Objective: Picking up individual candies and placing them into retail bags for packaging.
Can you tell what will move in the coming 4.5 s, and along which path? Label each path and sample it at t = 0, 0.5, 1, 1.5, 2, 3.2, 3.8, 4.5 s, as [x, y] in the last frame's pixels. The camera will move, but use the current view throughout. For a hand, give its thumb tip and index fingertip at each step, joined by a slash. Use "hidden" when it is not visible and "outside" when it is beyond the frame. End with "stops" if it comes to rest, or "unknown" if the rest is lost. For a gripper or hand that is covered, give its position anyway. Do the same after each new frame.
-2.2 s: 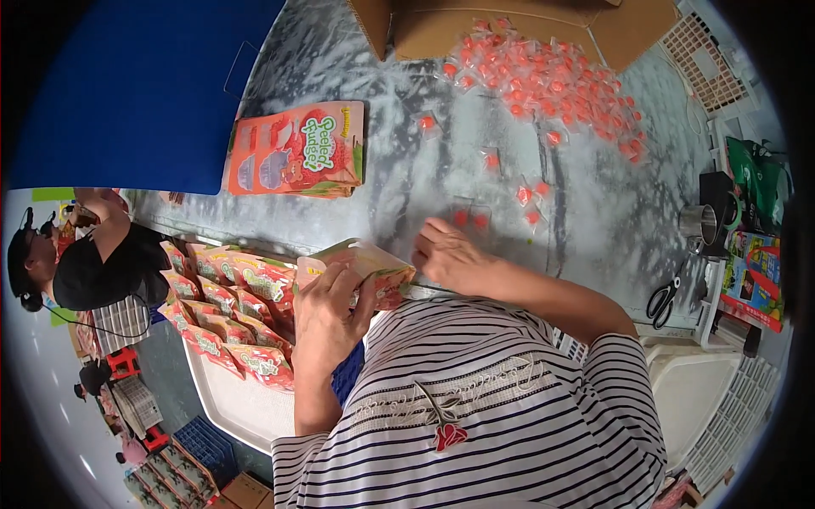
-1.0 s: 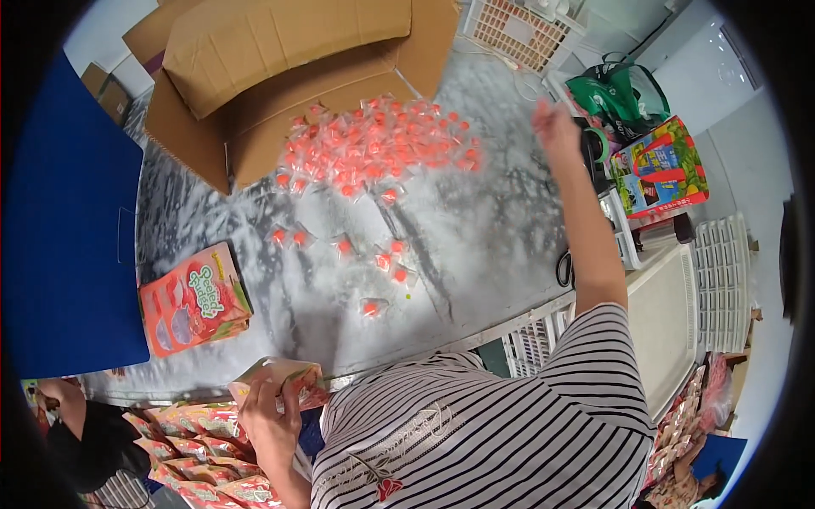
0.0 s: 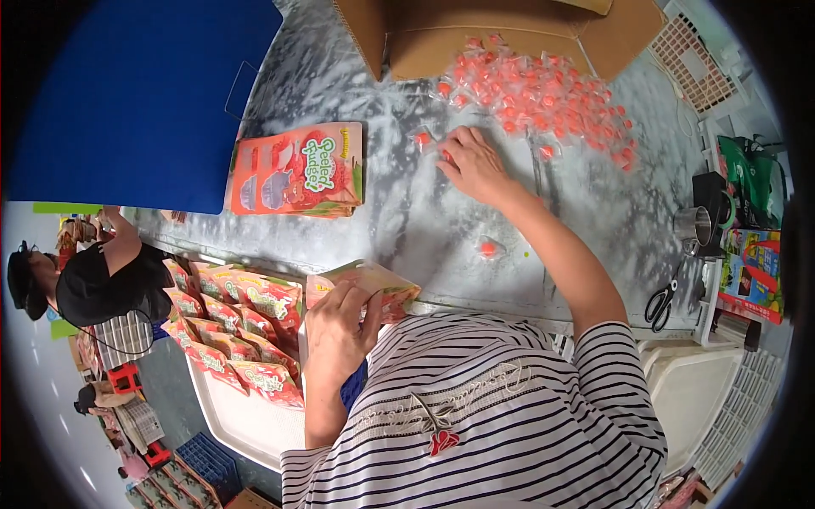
pink Peeled Fudge pouch: [364, 290] [371, 281] [375, 282] [408, 252] [411, 242] [414, 259] [349, 259] [336, 273]
handful of wrapped red candies: [458, 155] [516, 217] [496, 239] [474, 202] [448, 210] hidden hidden hidden
left hand: [374, 299]/[367, 297] [381, 290]/[374, 287] [386, 292]/[380, 288] [449, 258]/[447, 245] [453, 258]/[453, 248] [427, 281]/[420, 274] [346, 269]/[336, 275] [329, 283]/[321, 290]
right hand: [445, 166]/[446, 151] [547, 219]/[557, 175] [480, 255]/[483, 211] [477, 168]/[462, 170] [455, 199]/[449, 193] [501, 119]/[509, 98] [524, 188]/[520, 167] [503, 206]/[497, 189]

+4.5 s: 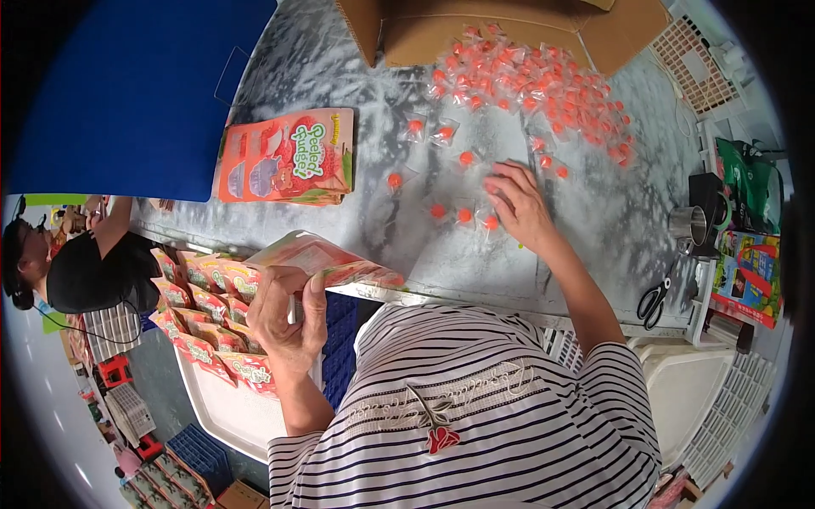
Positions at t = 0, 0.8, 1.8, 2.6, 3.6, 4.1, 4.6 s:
pink Peeled Fudge pouch: [323, 263] [326, 264] [416, 260] [424, 234] [408, 262] [352, 265] [355, 249]
handful of wrapped red candies: [474, 211] [460, 226] [499, 192] hidden hidden hidden hidden
handful of wrapped red candies: [433, 144] [433, 144] [433, 144] [433, 144] [433, 144] [433, 144] [455, 157]
left hand: [316, 273]/[308, 281] [327, 273]/[320, 277] [426, 280]/[415, 277] [454, 252]/[454, 238] [408, 309]/[412, 291] [355, 299]/[355, 294] [357, 285]/[356, 281]
right hand: [497, 198]/[491, 180] [463, 251]/[463, 207] [485, 183]/[486, 182] [462, 199]/[451, 181] [515, 249]/[497, 223] [424, 173]/[438, 118] [450, 173]/[449, 139]

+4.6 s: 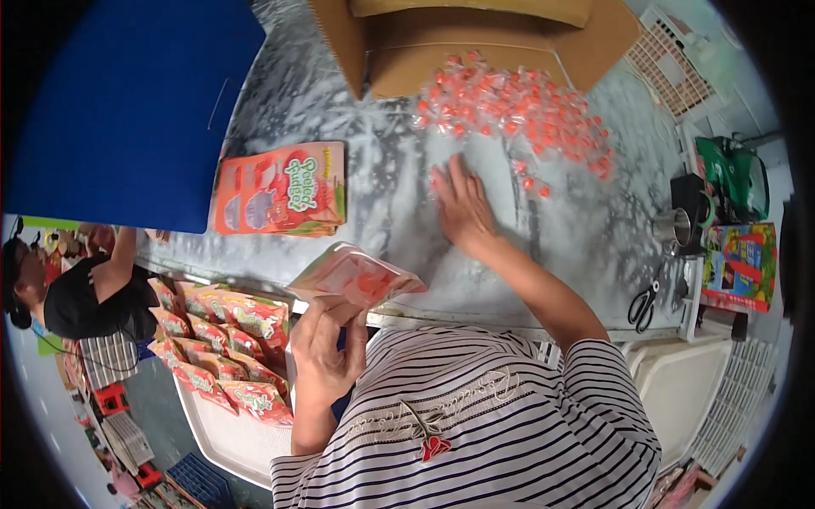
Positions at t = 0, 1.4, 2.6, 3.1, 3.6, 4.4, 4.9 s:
pink Peeled Fudge pouch: [354, 279] [373, 274] [387, 276] [386, 275] [392, 274] [437, 304] [400, 291]
handful of wrapped red candies: [443, 186] [481, 211] [411, 205] hidden hidden hidden hidden
left hand: [357, 313]/[356, 309] [364, 306]/[363, 299] [409, 295]/[409, 285] [412, 306]/[410, 296] [404, 299]/[367, 261] [431, 303]/[439, 279] [370, 261]/[391, 277]
right hand: [439, 201]/[437, 169] [455, 187]/[449, 180] [409, 185]/[398, 168] [461, 226]/[435, 207] [462, 286]/[444, 279] [480, 330]/[477, 304] [450, 239]/[445, 233]

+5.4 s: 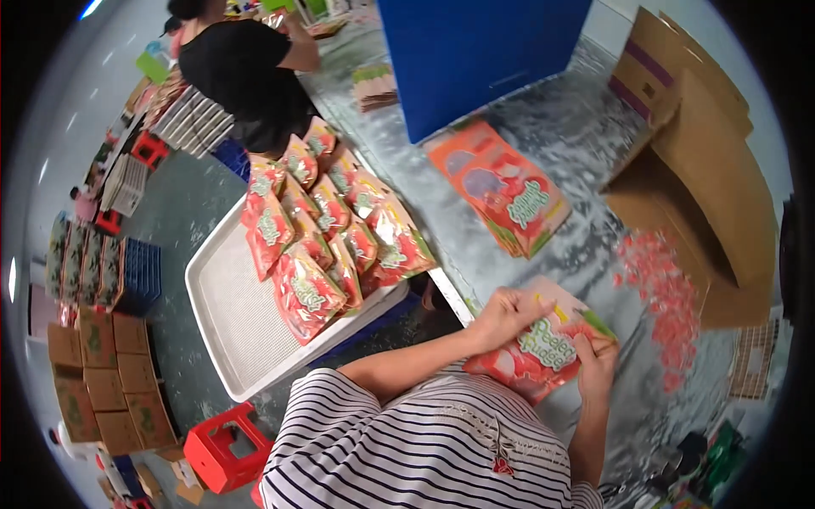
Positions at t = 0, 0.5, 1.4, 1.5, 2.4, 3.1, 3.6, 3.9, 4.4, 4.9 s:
pink Peeled Fudge pouch: [541, 344] [542, 341] [227, 198] [238, 196] [249, 220] stops
pink Peeled Fudge pouch: [507, 193] [507, 193] [507, 193] [507, 193] [525, 246] [520, 347] [515, 332] [516, 353] [499, 356] [495, 362]
left hand: [550, 307]/[545, 323] [543, 307]/[546, 308] [242, 222]/[213, 204] [252, 217]/[229, 201] [508, 293]/[532, 268] [525, 369]/[552, 352] [509, 369]/[527, 361] [519, 378]/[533, 373] [504, 378]/[517, 363] [498, 378]/[513, 362]
right hand: [575, 335]/[568, 337] [574, 321]/[569, 321] [443, 284]/[440, 270] [499, 260]/[501, 261] [557, 277]/[552, 289] [547, 362]/[542, 374] [540, 360]/[538, 354] [560, 327]/[557, 318] [593, 279]/[619, 258] [585, 303]/[601, 287]

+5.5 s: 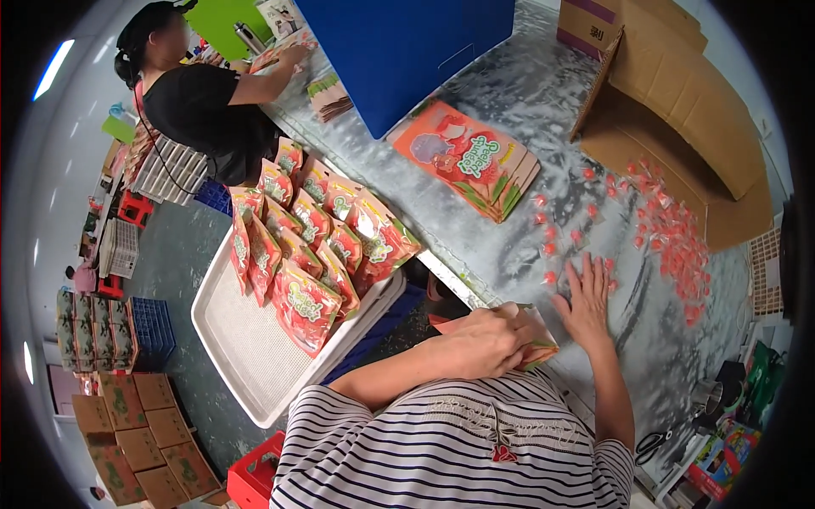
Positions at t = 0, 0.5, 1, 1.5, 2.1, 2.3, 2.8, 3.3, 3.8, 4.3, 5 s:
pink Peeled Fudge pouch: [507, 333] [507, 339] [511, 335] [513, 341] [513, 342] [512, 342] [512, 336] [524, 317] [527, 323] [535, 320] [522, 313]
handful of wrapped red candies: hidden hidden [599, 284] [599, 284] [599, 288] [600, 283] [583, 293] [609, 317] [597, 322] [583, 329] hidden
left hand: [521, 354]/[525, 338] [518, 360]/[521, 346] [513, 353]/[525, 334] [505, 357]/[517, 344] [506, 354]/[515, 342] [505, 355]/[516, 342] [510, 351]/[531, 333] [541, 332]/[541, 319] [558, 354]/[566, 341] [556, 352]/[568, 340] [543, 351]/[553, 341]
right hand: [559, 296]/[573, 262] [554, 268]/[568, 238] [643, 307]/[646, 295] [625, 311]/[626, 300] [578, 307]/[591, 292] [576, 300]/[609, 271] [567, 302]/[578, 282] [596, 305]/[598, 301] [567, 315]/[569, 312] [568, 296]/[556, 301] [556, 334]/[535, 317]

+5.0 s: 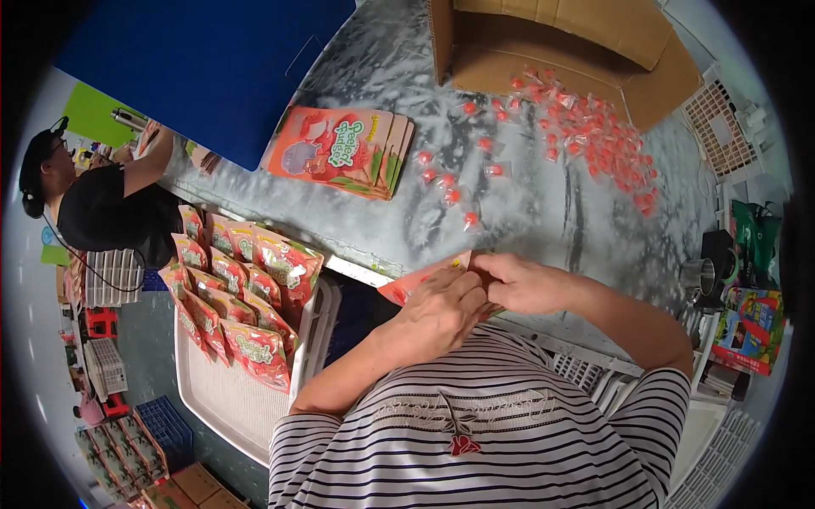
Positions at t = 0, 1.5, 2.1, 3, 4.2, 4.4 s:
pink Peeled Fudge pouch: [439, 282] [414, 294] [430, 292] [448, 285] [450, 277] [456, 282]
handful of wrapped red candies: [446, 185] [444, 182] [454, 211] hidden hidden hidden
left hand: [479, 312]/[484, 298] [416, 314]/[410, 308] [440, 308]/[435, 295] [491, 302]/[492, 291] [450, 292]/[450, 282] [455, 303]/[458, 294]
right hand: [489, 288]/[461, 278] [444, 235]/[435, 166] [454, 218]/[453, 207] [467, 251]/[473, 260] [517, 298]/[518, 288] [528, 282]/[535, 277]

